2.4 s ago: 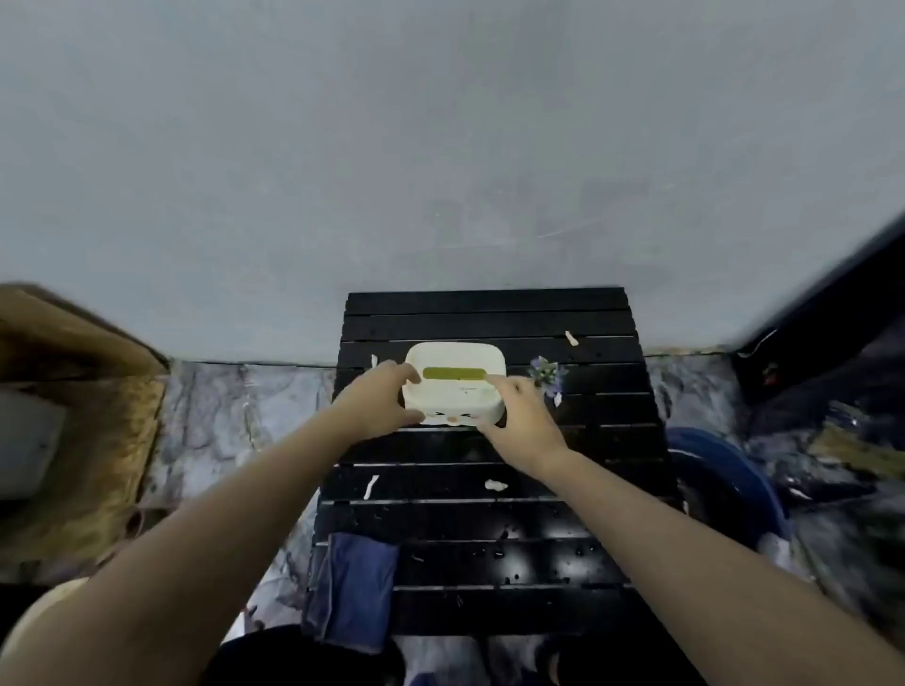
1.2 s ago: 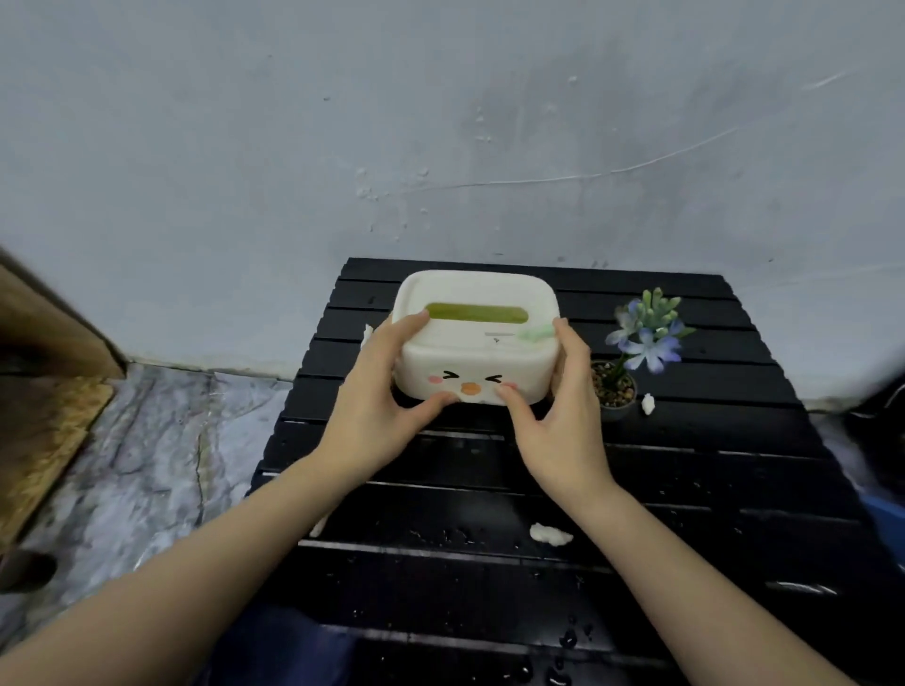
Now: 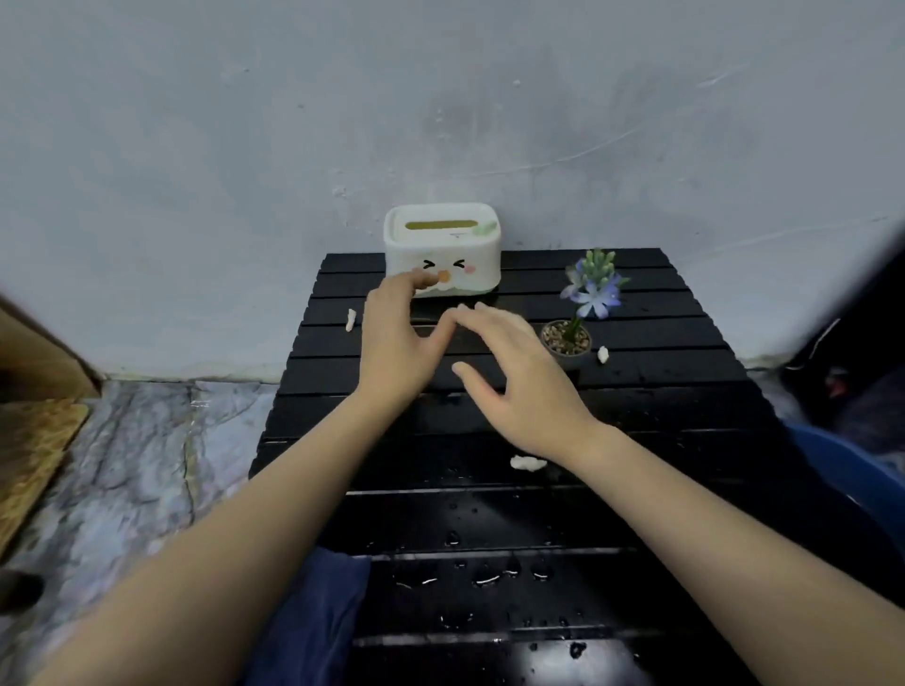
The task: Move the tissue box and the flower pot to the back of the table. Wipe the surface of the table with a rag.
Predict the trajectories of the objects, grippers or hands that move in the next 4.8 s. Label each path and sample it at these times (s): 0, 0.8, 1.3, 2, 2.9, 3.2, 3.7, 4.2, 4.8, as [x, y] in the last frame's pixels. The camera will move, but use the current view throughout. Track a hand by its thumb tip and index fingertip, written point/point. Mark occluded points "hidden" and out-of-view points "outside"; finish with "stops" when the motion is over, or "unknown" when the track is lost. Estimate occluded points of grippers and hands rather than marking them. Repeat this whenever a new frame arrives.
small gray pot with blue flower: [578, 314] [571, 308] [550, 242] stops
blue rag: [311, 622] [311, 622] [311, 622] [311, 622] [506, 571] [500, 542] [272, 484] [557, 457] [289, 401]
left hand: [452, 311]/[435, 281] [508, 368]/[491, 347] [507, 360]/[488, 347] [442, 393]/[429, 384] [550, 590]/[509, 521] [490, 549]/[506, 532] [286, 489]/[283, 472] [580, 453]/[584, 436] [299, 415]/[312, 398]
right hand: [460, 364]/[454, 310] [549, 354]/[537, 321] [532, 280]/[525, 255] [580, 411]/[575, 385] [631, 551]/[636, 491] [634, 550]/[635, 493] [630, 552]/[633, 495] [643, 555]/[644, 500] [630, 553]/[631, 494]

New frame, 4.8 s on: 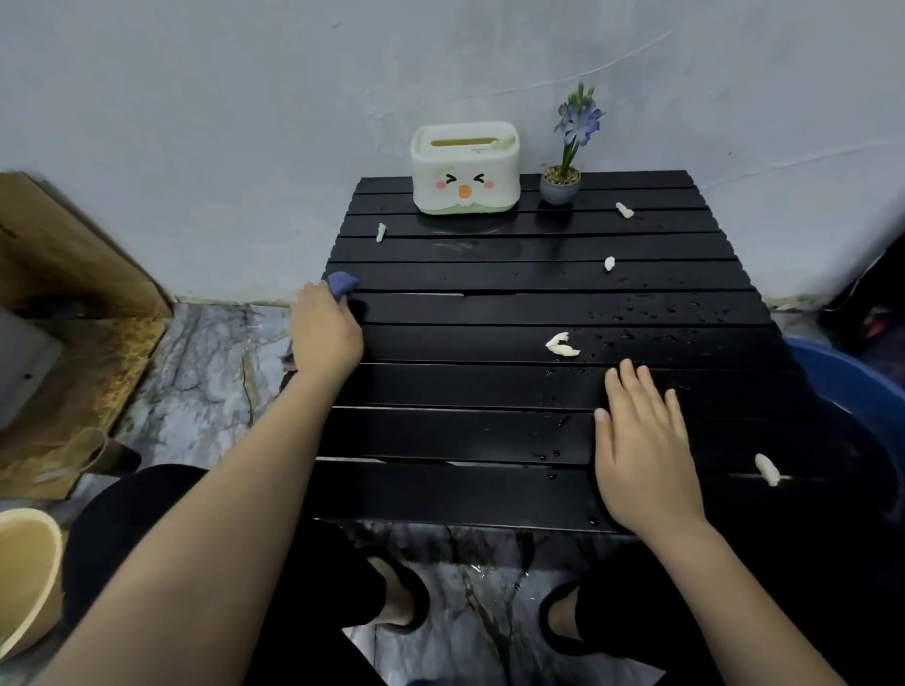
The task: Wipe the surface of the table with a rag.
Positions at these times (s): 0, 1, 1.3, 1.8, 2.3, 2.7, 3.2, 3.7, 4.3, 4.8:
blue rag: [328, 297] [335, 241] [347, 296] [410, 383] [320, 367] [425, 438] [357, 392] [474, 348] [549, 263] [538, 265]
left hand: [335, 300]/[347, 291] [345, 239]/[360, 228] [373, 305]/[368, 278] [399, 366]/[418, 366] [321, 393]/[318, 351] [457, 466]/[450, 422] [382, 409]/[364, 352] [509, 354]/[487, 321] [540, 225]/[553, 257] [568, 256]/[555, 251]
right hand: [606, 410]/[615, 370] [604, 409]/[614, 372] [603, 410]/[612, 374] [605, 412]/[615, 375] [605, 414]/[616, 376] [605, 411]/[615, 374] [618, 448]/[649, 399] [618, 445]/[651, 396] [617, 441]/[648, 390] [616, 431]/[661, 390]

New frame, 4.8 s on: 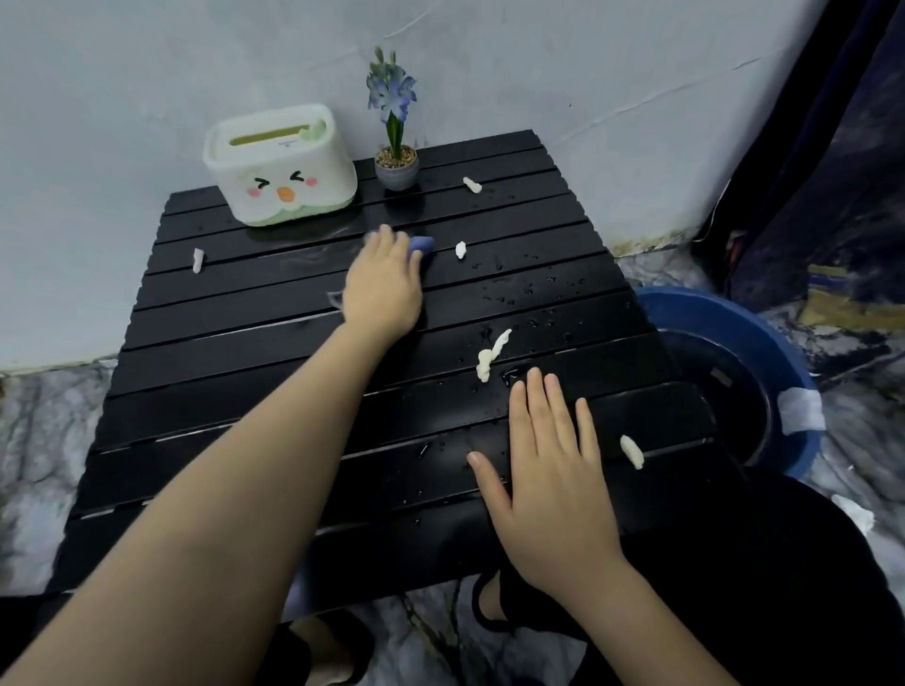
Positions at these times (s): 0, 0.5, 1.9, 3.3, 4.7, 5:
blue rag: [396, 262] [559, 245] [432, 269] [475, 315] [393, 440] [410, 505]
left hand: [413, 251]/[403, 246] [548, 225]/[562, 235] [429, 236]/[438, 230] [482, 296]/[475, 262] [390, 459]/[400, 391] [442, 551]/[454, 462]
right hand: [477, 452]/[522, 388] [479, 452]/[522, 388] [478, 455]/[522, 387] [482, 455]/[548, 388] [647, 512]/[738, 417] [634, 532]/[730, 418]

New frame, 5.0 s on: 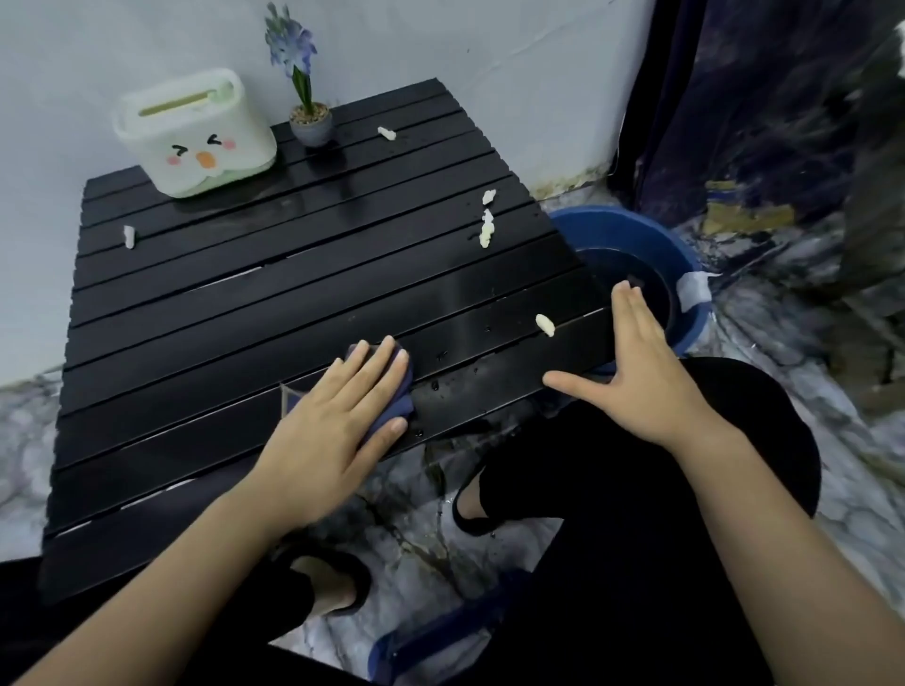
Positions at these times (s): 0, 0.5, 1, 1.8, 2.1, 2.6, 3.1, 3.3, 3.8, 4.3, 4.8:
blue rag: [365, 390] [524, 305] [582, 205] [437, 212] [558, 179] [385, 177] [383, 221] [473, 207] [383, 275] [420, 332] [561, 232]
white paper scrap: [489, 197] [489, 197] [489, 197] [489, 197] [579, 212] hidden hidden hidden hidden hidden hidden
white paper scrap: [544, 324] [576, 297] hidden hidden hidden hidden hidden hidden hidden hidden hidden
left hand: [398, 421]/[398, 352] [567, 325]/[558, 271] [588, 199]/[591, 194] [453, 212]/[416, 197] [565, 167]/[555, 170] [373, 136]/[392, 171] [411, 200]/[378, 181] [504, 192]/[491, 170] [387, 270]/[399, 253] [446, 346]/[442, 295] [582, 223]/[583, 224]
right hand: [550, 377]/[618, 283] [548, 372]/[628, 281] [557, 348]/[626, 276] [537, 295]/[592, 245] [538, 292]/[591, 242] [540, 293]/[592, 242] [536, 294]/[591, 243] [534, 294]/[591, 243] [566, 300]/[614, 259] [573, 312]/[619, 281] [576, 313]/[615, 282]

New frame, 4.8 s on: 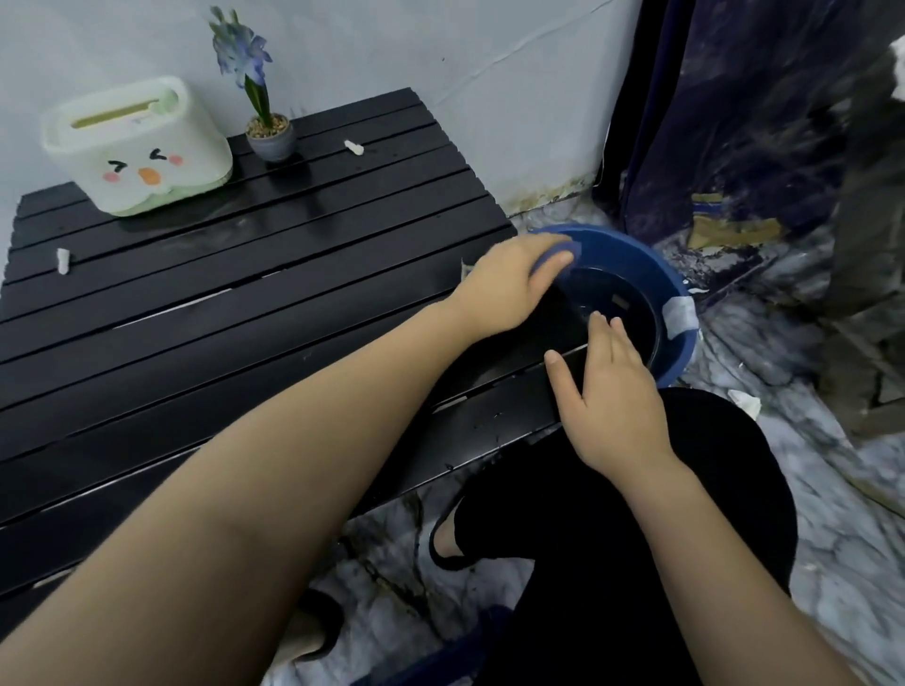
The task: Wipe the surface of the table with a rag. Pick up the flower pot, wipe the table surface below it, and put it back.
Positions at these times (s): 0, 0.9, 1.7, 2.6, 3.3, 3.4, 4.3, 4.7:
small gray pot with blue flower: [257, 96] [257, 96] [257, 96] [257, 96] [257, 96] [257, 96] [256, 91] [326, 10]
blue rag: [537, 262] [471, 413] [492, 258] [380, 275] [373, 204] [302, 208] [229, 235] [286, 164]
left hand: [560, 254]/[562, 253] [504, 439]/[511, 376] [494, 229]/[512, 234] [413, 254]/[396, 225] [348, 160]/[379, 159] [270, 163]/[301, 154] [243, 211]/[212, 193] [291, 164]/[271, 122]
right hand: [553, 354]/[596, 317] [573, 354]/[595, 344] [574, 335]/[600, 315] [429, 388]/[457, 321] [412, 357]/[431, 301] [387, 322]/[403, 270] [264, 150]/[250, 117] [328, 83]/[313, 43]

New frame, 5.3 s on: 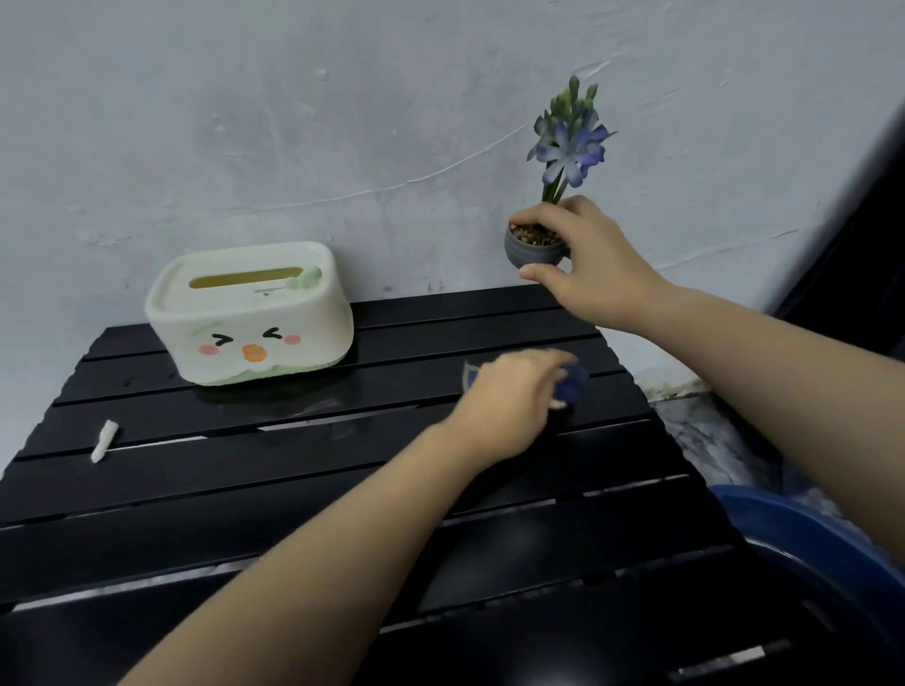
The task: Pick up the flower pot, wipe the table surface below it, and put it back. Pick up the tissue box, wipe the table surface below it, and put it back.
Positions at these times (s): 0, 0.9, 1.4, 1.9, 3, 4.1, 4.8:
white tissue box with cartoon face: [250, 314] [250, 314] [250, 314] [250, 314] [250, 314] [207, 208] [253, 207]
small gray pot with blue flower: [553, 192] [600, 195] [582, 195] [518, 247] [458, 283] stops
blue rag: [544, 379] [472, 314] [526, 306] [521, 404] outside [303, 382] [190, 337]
white paper scrap: [103, 441] [103, 441] [103, 441] [103, 441] [103, 441] [334, 440] [338, 448]
left hand: [553, 377]/[573, 360] [491, 319]/[489, 298] [561, 295]/[559, 300] [520, 394]/[543, 388] outside [287, 367]/[318, 369] [228, 338]/[226, 332]
right hand: [526, 270]/[516, 223] [571, 266]/[560, 224] [556, 267]/[543, 223] [498, 312]/[488, 273] [267, 365]/[313, 258] [230, 261]/[293, 151] [275, 250]/[335, 154]

